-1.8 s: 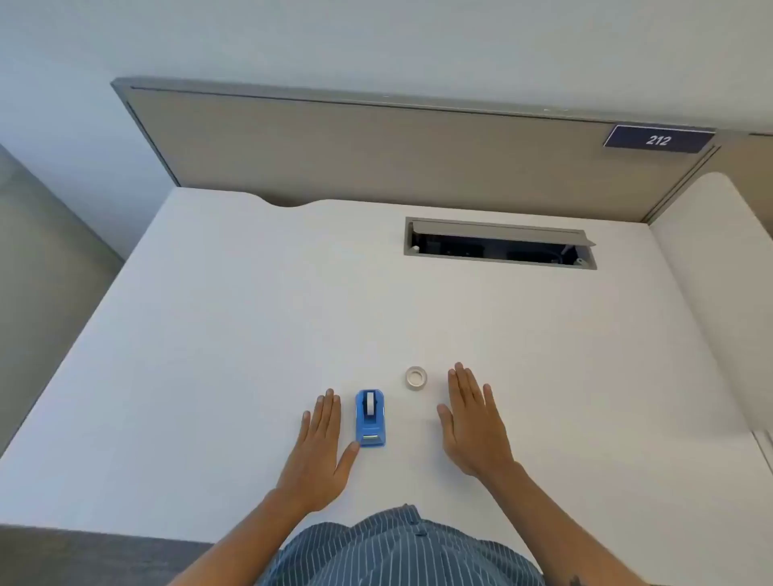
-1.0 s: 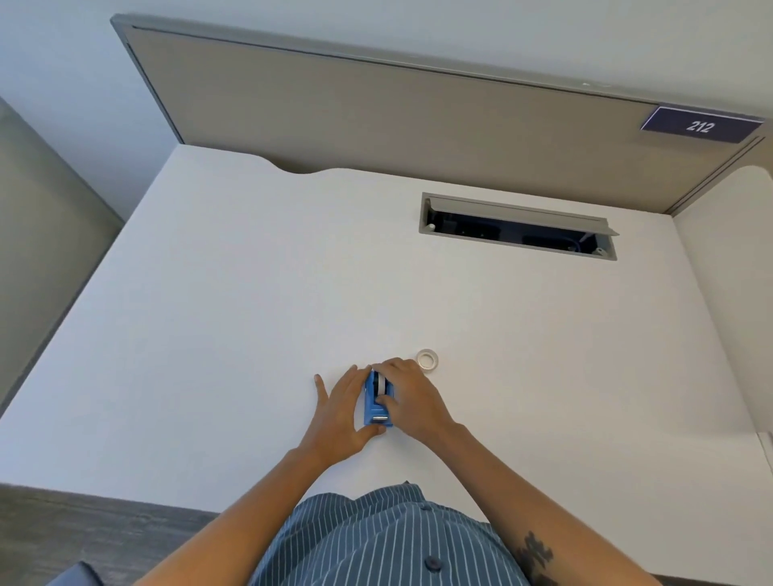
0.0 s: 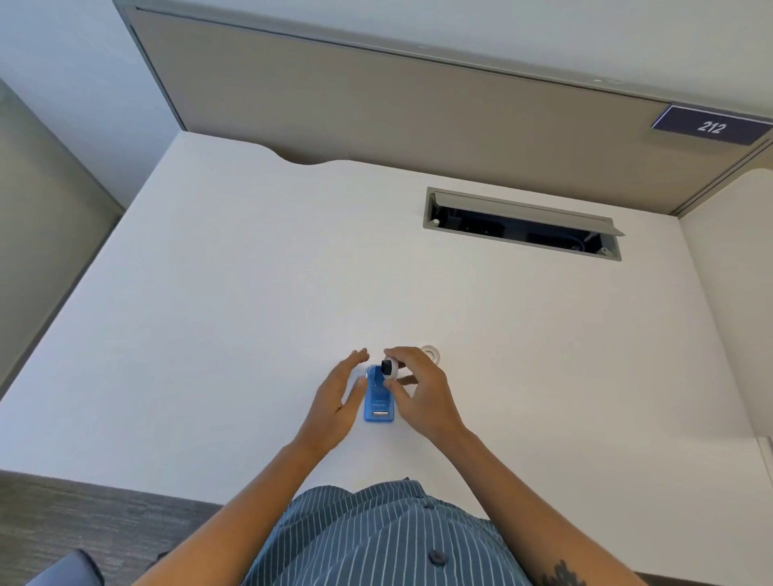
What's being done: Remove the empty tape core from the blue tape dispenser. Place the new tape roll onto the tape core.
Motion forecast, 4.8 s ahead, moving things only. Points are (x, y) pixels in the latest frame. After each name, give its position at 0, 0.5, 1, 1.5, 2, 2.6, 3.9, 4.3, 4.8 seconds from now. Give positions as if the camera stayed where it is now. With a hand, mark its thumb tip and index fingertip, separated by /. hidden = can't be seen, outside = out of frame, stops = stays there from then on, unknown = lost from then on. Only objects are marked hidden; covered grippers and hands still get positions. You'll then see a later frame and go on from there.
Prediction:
white empty tape core ring: (390, 369) (394, 378) (406, 389) (418, 395) (422, 392) (421, 396) (413, 372) (396, 334) (404, 327)
black tape spindle hub: (388, 367) (393, 378) (406, 391) (418, 396) (422, 395) (421, 399) (439, 383) (445, 382) (441, 398)
left hand: (364, 378)/(365, 351) (379, 380)/(384, 369) (403, 396)/(399, 383) (415, 404)/(407, 385) (415, 398)/(414, 384) (414, 399)/(417, 388) (410, 369)/(411, 361) (396, 329)/(394, 328) (400, 321)/(401, 322)
right hand: (393, 382)/(388, 352) (397, 384)/(392, 360) (413, 397)/(411, 373) (423, 403)/(424, 382) (427, 401)/(427, 383) (429, 404)/(426, 385) (439, 392)/(440, 374) (444, 388)/(448, 374) (439, 404)/(443, 392)

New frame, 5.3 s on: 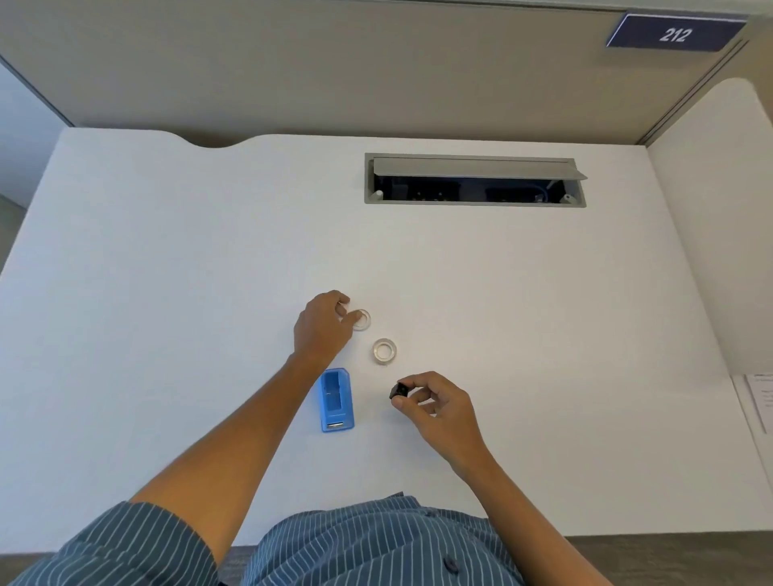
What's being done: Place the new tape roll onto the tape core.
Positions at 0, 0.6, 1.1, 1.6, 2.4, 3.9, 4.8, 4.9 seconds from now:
black tape spindle hub: (399, 391) (411, 387) (420, 375) (408, 373) (392, 388) (384, 389) (355, 403) (345, 402)
new clear tape roll: (383, 350) (383, 351) (385, 343) (379, 363) (379, 387) (392, 391) (360, 404) (350, 405)
left hand: (355, 311)/(347, 304) (381, 369)/(399, 340) (393, 357)/(389, 328) (382, 369)/(378, 348) (380, 396)/(380, 368) (393, 401)/(390, 370) (362, 413)/(358, 384) (350, 413)/(346, 382)
right hand: (397, 398)/(401, 385) (408, 393)/(412, 381) (418, 382)/(421, 362) (408, 385)/(414, 365) (396, 403)/(396, 379) (395, 399)/(400, 384) (364, 409)/(367, 393) (358, 406)/(356, 391)

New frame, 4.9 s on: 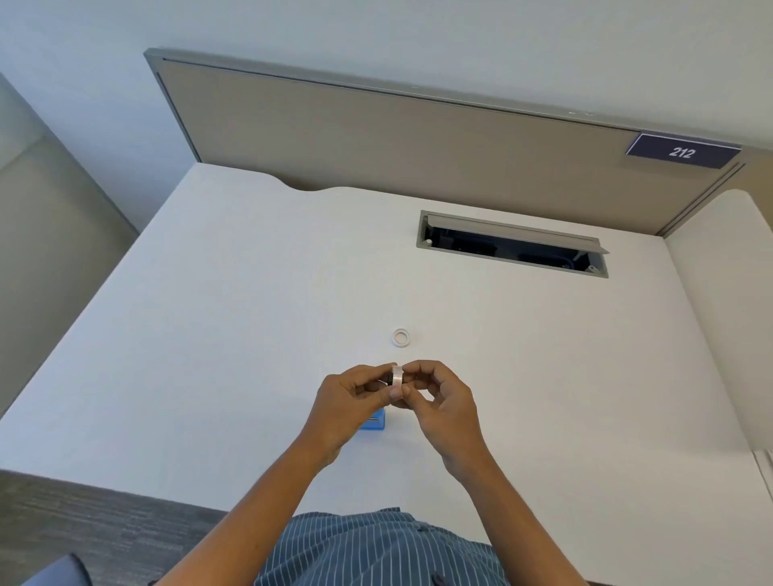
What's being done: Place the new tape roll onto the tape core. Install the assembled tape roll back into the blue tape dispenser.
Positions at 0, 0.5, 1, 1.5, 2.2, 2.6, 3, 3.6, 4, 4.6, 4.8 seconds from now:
black tape spindle hub: (393, 379) (371, 374) (375, 371) (372, 380) (371, 388) stops
new clear tape roll: (397, 381) (378, 371) (379, 372) (377, 381) (374, 388) stops
left hand: (397, 387)/(396, 362) (373, 383)/(372, 360) (372, 390)/(367, 357) (359, 418)/(351, 368) (362, 420)/(351, 368) (362, 419)/(354, 367) (365, 420)/(357, 370) (368, 420)/(358, 370) stops
right hand: (402, 385)/(404, 371) (378, 375)/(372, 354) (368, 385)/(374, 351) (369, 396)/(370, 354) (366, 402)/(371, 360) (368, 403)/(369, 374) (373, 397)/(369, 378) (377, 393)/(372, 385) (381, 389)/(375, 388) (383, 397)/(376, 396) (380, 401)/(375, 400)

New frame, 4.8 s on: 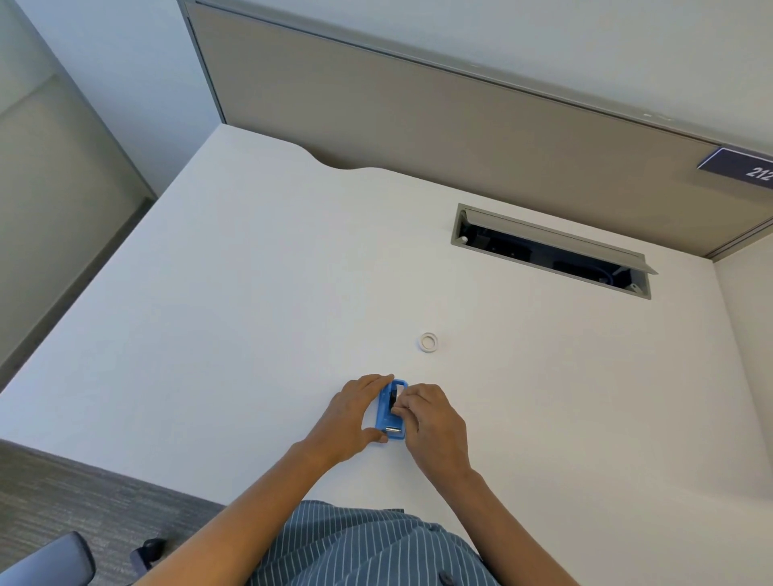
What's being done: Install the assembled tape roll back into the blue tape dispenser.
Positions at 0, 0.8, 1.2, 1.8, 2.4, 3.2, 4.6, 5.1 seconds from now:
left hand: (390, 435)/(386, 376) (390, 435)/(386, 377) (389, 435)/(386, 377) (387, 432)/(386, 377) (386, 434)/(386, 375) (387, 436)/(387, 374) (382, 434)/(386, 374) (400, 437)/(378, 363)
right hand: (405, 412)/(400, 411) (400, 432)/(397, 424) (403, 437)/(400, 431) (397, 448)/(396, 443) (396, 454)/(393, 448) (396, 451)/(393, 446) (389, 440)/(410, 453) (401, 450)/(413, 456)

